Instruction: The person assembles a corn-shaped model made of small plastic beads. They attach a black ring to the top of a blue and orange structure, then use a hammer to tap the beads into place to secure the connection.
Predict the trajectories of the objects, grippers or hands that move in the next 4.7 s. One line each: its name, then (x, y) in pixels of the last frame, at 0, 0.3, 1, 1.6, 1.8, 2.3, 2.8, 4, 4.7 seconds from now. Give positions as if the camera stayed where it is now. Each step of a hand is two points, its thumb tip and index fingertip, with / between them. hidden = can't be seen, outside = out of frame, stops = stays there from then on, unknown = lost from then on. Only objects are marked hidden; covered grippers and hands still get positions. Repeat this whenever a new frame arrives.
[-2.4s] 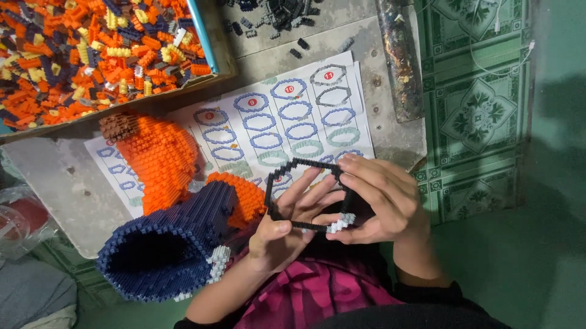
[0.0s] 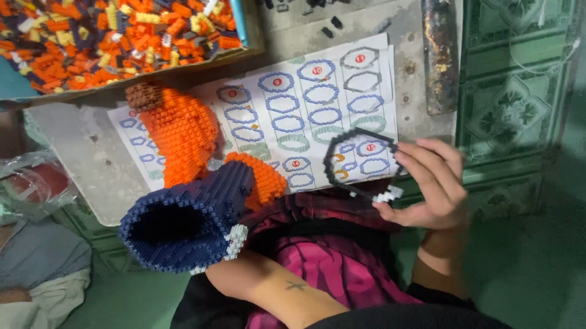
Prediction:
black bead ring: (364, 165) (366, 156) (359, 150) (361, 148) (375, 155) (400, 165) (398, 174) (203, 227) (181, 235)
right hand: (368, 202)/(393, 153) (372, 194)/(397, 147) (343, 188)/(337, 160) (351, 181)/(331, 158) (367, 194)/(349, 173) (386, 191)/(377, 169) (389, 202)/(379, 176) (214, 261)/(188, 258) (204, 266)/(170, 265)

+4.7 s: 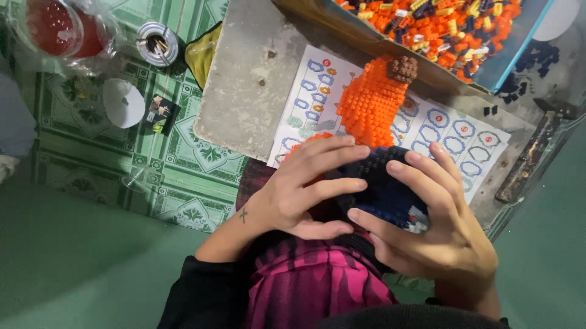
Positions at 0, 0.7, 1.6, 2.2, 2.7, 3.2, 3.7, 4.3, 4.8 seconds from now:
black bead ring: (394, 190) (393, 194) (389, 196) (389, 196) (390, 195) (392, 198) (380, 193) (381, 201) (382, 201)
worn metal hammer: (532, 151) (532, 151) (532, 151) (532, 151) (532, 151) (532, 151) (532, 151) (570, 147) (476, 263)
left hand: (354, 225)/(362, 181) (356, 219)/(364, 185) (369, 236)/(367, 190) (362, 236)/(360, 189) (350, 228)/(348, 184) (361, 231)/(357, 188) (355, 225)/(361, 170) (353, 239)/(370, 181) (351, 247)/(372, 152)
right hand: (368, 227)/(358, 213) (384, 232)/(426, 168) (404, 240)/(419, 207) (430, 229)/(428, 226) (438, 234)/(435, 232) (422, 248)/(433, 230) (535, 177)/(579, 164) (549, 185)/outside (474, 312)/(476, 272)

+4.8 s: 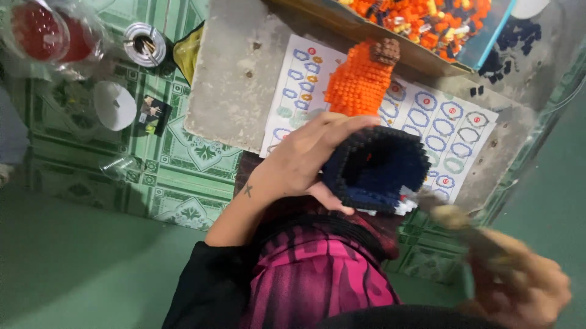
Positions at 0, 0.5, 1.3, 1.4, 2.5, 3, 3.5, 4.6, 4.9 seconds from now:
black bead ring: (379, 171) (391, 171) stops
worn metal hammer: (472, 236) (442, 238) (441, 205) (434, 198) (447, 189) (419, 184) (418, 185) (444, 187) (449, 192)
left hand: (351, 221)/(368, 122) (363, 217)/(375, 128) (364, 217)/(378, 127) (366, 216)/(379, 128) (356, 220)/(375, 126) (358, 219)/(375, 125) (356, 218)/(376, 125) (366, 195)/(374, 125) (365, 188)/(373, 126)
right hand: (472, 283)/(473, 245) (445, 260)/(447, 251) (448, 238)/(449, 221) (444, 233)/(442, 217) (454, 228)/(458, 215) (439, 223)/(437, 203) (435, 222)/(433, 203) (450, 217)/(442, 203) (458, 230)/(457, 214)

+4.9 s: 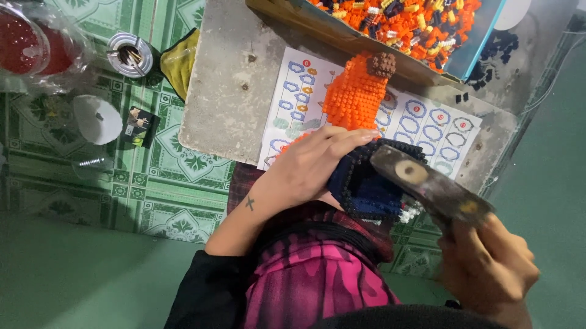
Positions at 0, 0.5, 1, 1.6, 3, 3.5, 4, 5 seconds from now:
worn metal hammer: (437, 194) (440, 192) (419, 172) (416, 173) (450, 191) (449, 195) (491, 220) (460, 206)
left hand: (361, 194)/(367, 135) (354, 178)/(365, 136) (357, 200)/(367, 134) (351, 179)/(363, 168) stops
right hand: (448, 230)/(446, 216) (461, 228)/(458, 215) (444, 222)/(443, 197) (446, 221)/(444, 198) (467, 232)/(468, 213) (469, 238)/(475, 220) (476, 260)/(486, 229) (472, 246)/(478, 222)

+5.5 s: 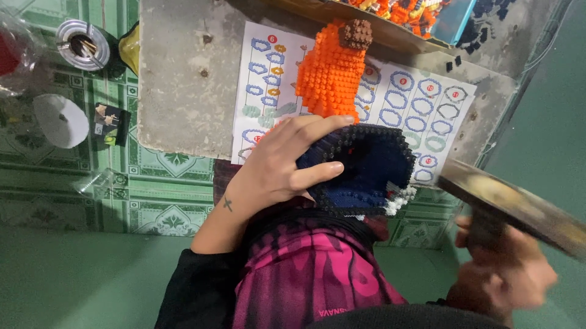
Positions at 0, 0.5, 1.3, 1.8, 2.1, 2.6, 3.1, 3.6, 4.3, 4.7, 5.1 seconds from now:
black bead ring: (360, 170) (361, 167) (364, 162) (370, 163) (370, 161) (365, 162) (361, 166) (350, 159) (339, 115) (321, 120) (321, 120)
blue and orange bead model: (343, 133) (344, 131) (344, 130) (345, 131) (345, 130) (350, 129) (357, 131) (348, 120) (363, 107) (325, 96) (318, 95)
worn metal hammer: (504, 215) (404, 235) (395, 237) (404, 223) (388, 216) (475, 132) (439, 126) (448, 126) (449, 128) (455, 135) (431, 173)
left hand: (335, 166)/(347, 163) (336, 183)/(344, 162) (338, 173)/(349, 154) (331, 192)/(354, 153) (335, 194)/(353, 154) (343, 207)/(351, 152) (342, 192)/(347, 155) (347, 180)/(330, 160) (372, 140)/(314, 123) (342, 144)/(301, 140) (343, 150)/(337, 138)
right hand: (502, 229)/(471, 220) (432, 252)/(434, 251) (406, 248)/(407, 247) (427, 240)/(422, 230) (417, 234)/(414, 233) (472, 173)/(485, 147) (437, 161)/(443, 139) (439, 157)/(454, 134) (444, 156)/(463, 133) (445, 174)/(471, 137) (461, 211)/(470, 196)

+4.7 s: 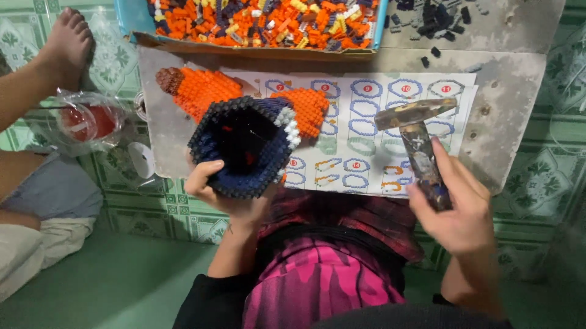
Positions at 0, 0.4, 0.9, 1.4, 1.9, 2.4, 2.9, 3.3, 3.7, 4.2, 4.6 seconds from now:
black bead ring: (243, 147) (252, 146) (257, 145) (256, 145) (254, 146) (256, 148) stops
worn metal hammer: (419, 142) (358, 185) (338, 188) (347, 170) (350, 149) (334, 133) (331, 139) (326, 132) (300, 130) (294, 121) (286, 122)
left hand: (278, 164)/(214, 165) (286, 169)/(261, 160) (290, 168)/(275, 166) (289, 165)/(274, 165) (288, 168)/(274, 166) (288, 170)/(272, 166) (289, 169)/(272, 167) (286, 172)/(271, 168) stops
right hand: (417, 185)/(434, 142) (401, 224)/(390, 207) (395, 231)/(369, 206) (394, 208)/(377, 190) (396, 197)/(382, 171) (385, 186)/(369, 157) (375, 187)/(360, 161) (364, 182)/(347, 154) (352, 182)/(330, 150) (343, 179)/(320, 143) (339, 180)/(318, 142)

